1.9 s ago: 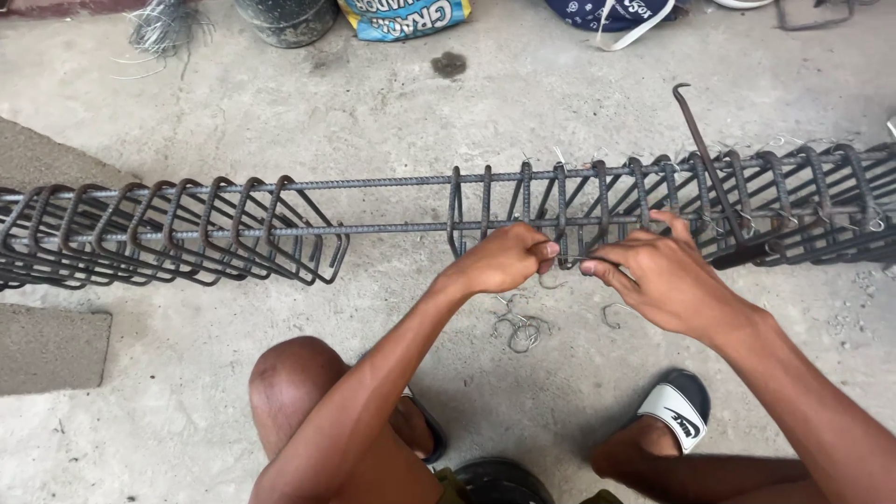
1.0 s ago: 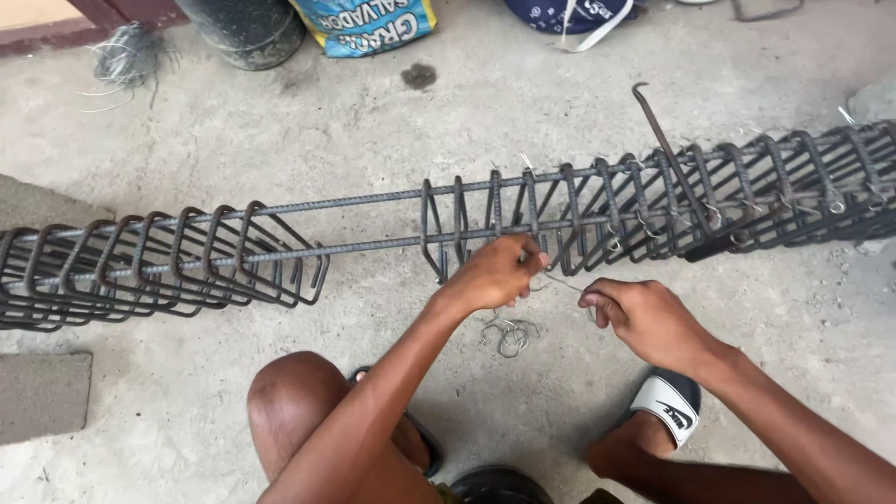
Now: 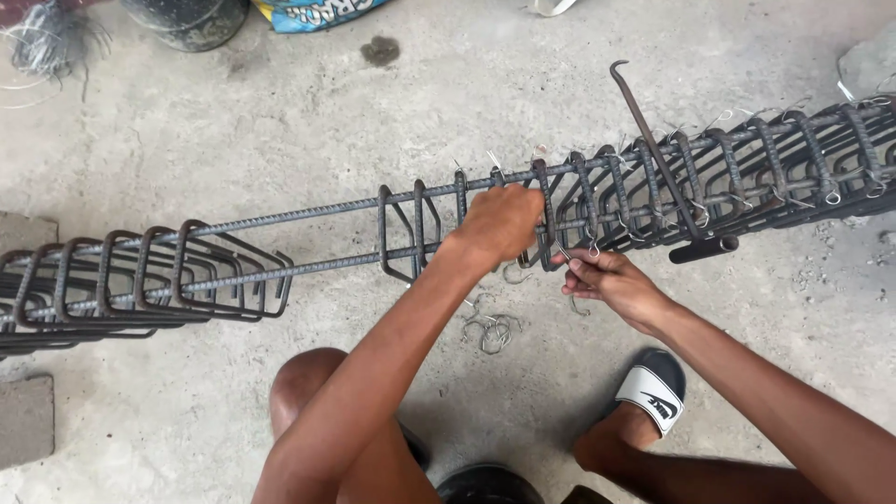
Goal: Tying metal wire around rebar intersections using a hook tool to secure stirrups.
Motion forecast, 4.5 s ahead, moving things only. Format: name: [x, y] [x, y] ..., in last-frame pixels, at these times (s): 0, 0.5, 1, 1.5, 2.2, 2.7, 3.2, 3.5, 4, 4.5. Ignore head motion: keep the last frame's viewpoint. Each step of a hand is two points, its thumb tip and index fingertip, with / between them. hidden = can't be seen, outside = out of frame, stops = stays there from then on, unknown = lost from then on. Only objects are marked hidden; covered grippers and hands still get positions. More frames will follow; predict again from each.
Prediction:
metal hook tool with T-handle: [661, 161] [661, 161] [661, 161] [661, 161] [661, 161] [661, 161] [662, 160] [657, 159] [680, 165] [800, 252]
short piece of tie wire: [566, 255] [567, 263] [566, 254] [572, 256] [567, 242] [566, 228] [560, 213] [559, 211] [566, 216] [584, 218]
left hand: [526, 226]/[524, 225] [517, 217]/[517, 211] [516, 205]/[519, 203] [523, 203]/[526, 196] [543, 234]/[532, 213] [568, 224]/[534, 211] [538, 208]/[529, 218] [539, 212]/[525, 215] [559, 214]/[527, 219] [584, 216]/[545, 215]
right hand: [574, 264]/[556, 261] [568, 251]/[559, 271] [570, 250]/[565, 270] [570, 245]/[565, 262] [566, 232]/[563, 248] [620, 213]/[635, 223] [674, 218]/[695, 234] [686, 232]/[688, 209] [691, 219]/[707, 195] [842, 314]/[830, 298]

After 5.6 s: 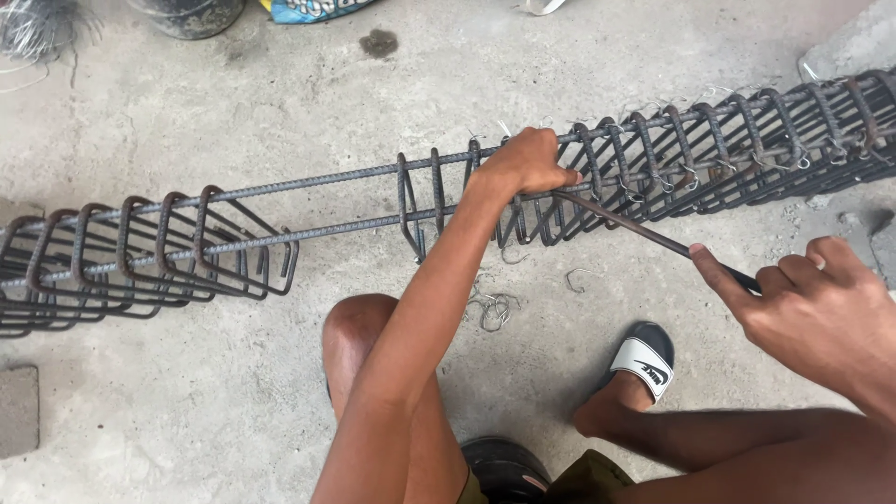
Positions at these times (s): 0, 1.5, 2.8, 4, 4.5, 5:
metal hook tool with T-handle: [665, 241] [640, 265] [661, 209] [646, 230] [632, 223] [608, 215]
left hand: [578, 184]/[546, 185] [548, 167]/[542, 177] [560, 173]/[548, 173] [456, 320]/[456, 315] [468, 328]/[469, 321] [472, 320]/[471, 307]
right hand: [758, 281]/[709, 244] [686, 308]/[667, 322] [694, 251]/[675, 271] [693, 276]/[677, 293] [680, 272]/[665, 289] [647, 265]/[632, 275]

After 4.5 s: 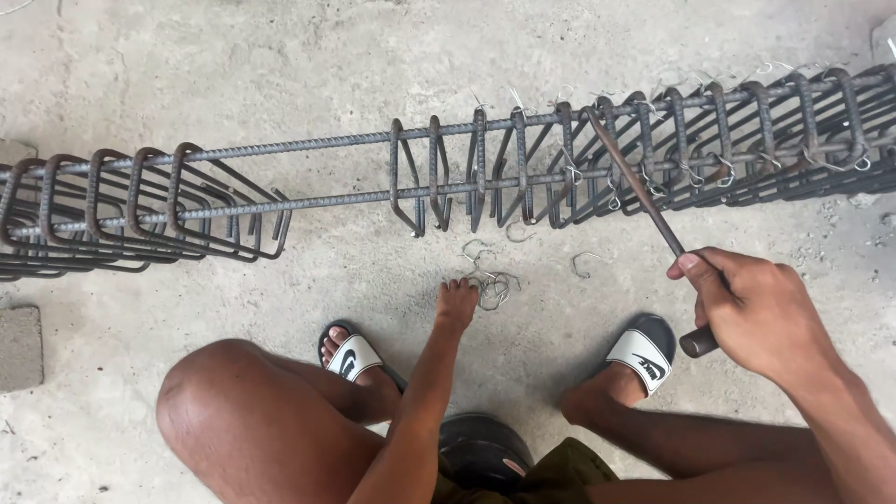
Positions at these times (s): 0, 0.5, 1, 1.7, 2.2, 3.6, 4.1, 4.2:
metal hook tool with T-handle: [648, 206] [619, 191] [558, 165] [557, 163] [697, 118] [679, 135] [666, 128] [661, 135]
short piece of tie wire: hidden hidden hidden [483, 286] [485, 278] [517, 290] [499, 223] [500, 216]
left hand: [466, 297]/[468, 290] [470, 289]/[471, 276] [471, 286]/[475, 277] [473, 288]/[472, 277] [475, 283]/[476, 273] [512, 299]/[494, 293] [482, 184]/[486, 217] [483, 178]/[484, 212]
right hand: [696, 267]/[676, 284] [658, 255]/[640, 265] [587, 216]/[564, 234] [587, 207]/[565, 226] [721, 171]/[694, 187] [690, 191]/[698, 160] [685, 214]/[689, 155] [686, 215]/[691, 158]

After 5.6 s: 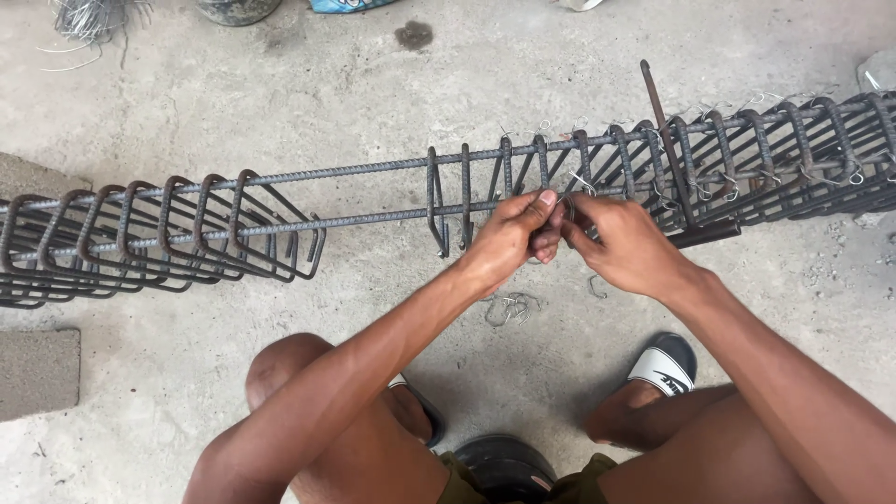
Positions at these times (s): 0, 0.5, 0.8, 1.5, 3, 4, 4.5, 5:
short piece of tie wire: [563, 200] [547, 235] [545, 251] [544, 249] [552, 240] [555, 240] [549, 237] [567, 187]
left hand: [549, 191]/[560, 222] [531, 227]/[525, 257] [525, 248]/[517, 277] [523, 258]/[517, 279] [531, 235]/[502, 267] [544, 237]/[519, 265] [545, 229]/[532, 261] [562, 193]/[565, 190]
right hand: [566, 230]/[564, 223] [585, 247]/[575, 239] [588, 266]/[573, 271] [552, 244]/[584, 290] [603, 228]/[578, 224] [580, 221]/[601, 218] [564, 229]/[582, 227] [604, 221]/[583, 220]

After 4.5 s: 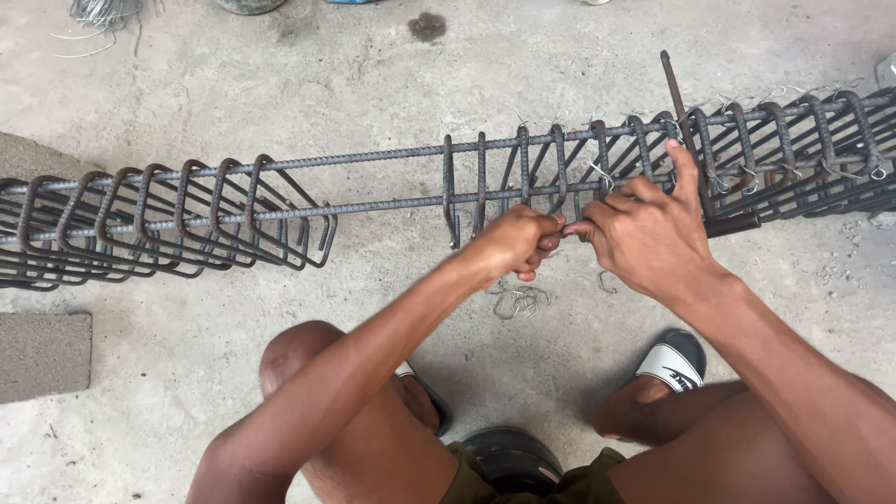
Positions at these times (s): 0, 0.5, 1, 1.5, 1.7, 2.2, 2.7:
short piece of tie wire: [563, 228] [583, 178] [566, 155] [539, 152] [545, 141] [548, 140] [517, 120]
left hand: [559, 220]/[546, 251] [578, 183]/[581, 181] [558, 126]/[576, 129] [527, 114]/[553, 148] [542, 112]/[551, 137] [541, 121]/[541, 138] [510, 105]/[512, 140]
right hand: [578, 220]/[596, 219] [619, 213]/[598, 211] [574, 193]/[575, 224] [567, 198]/[569, 208] [568, 179]/[573, 197] [551, 152]/[559, 212] [562, 174]/[561, 197]

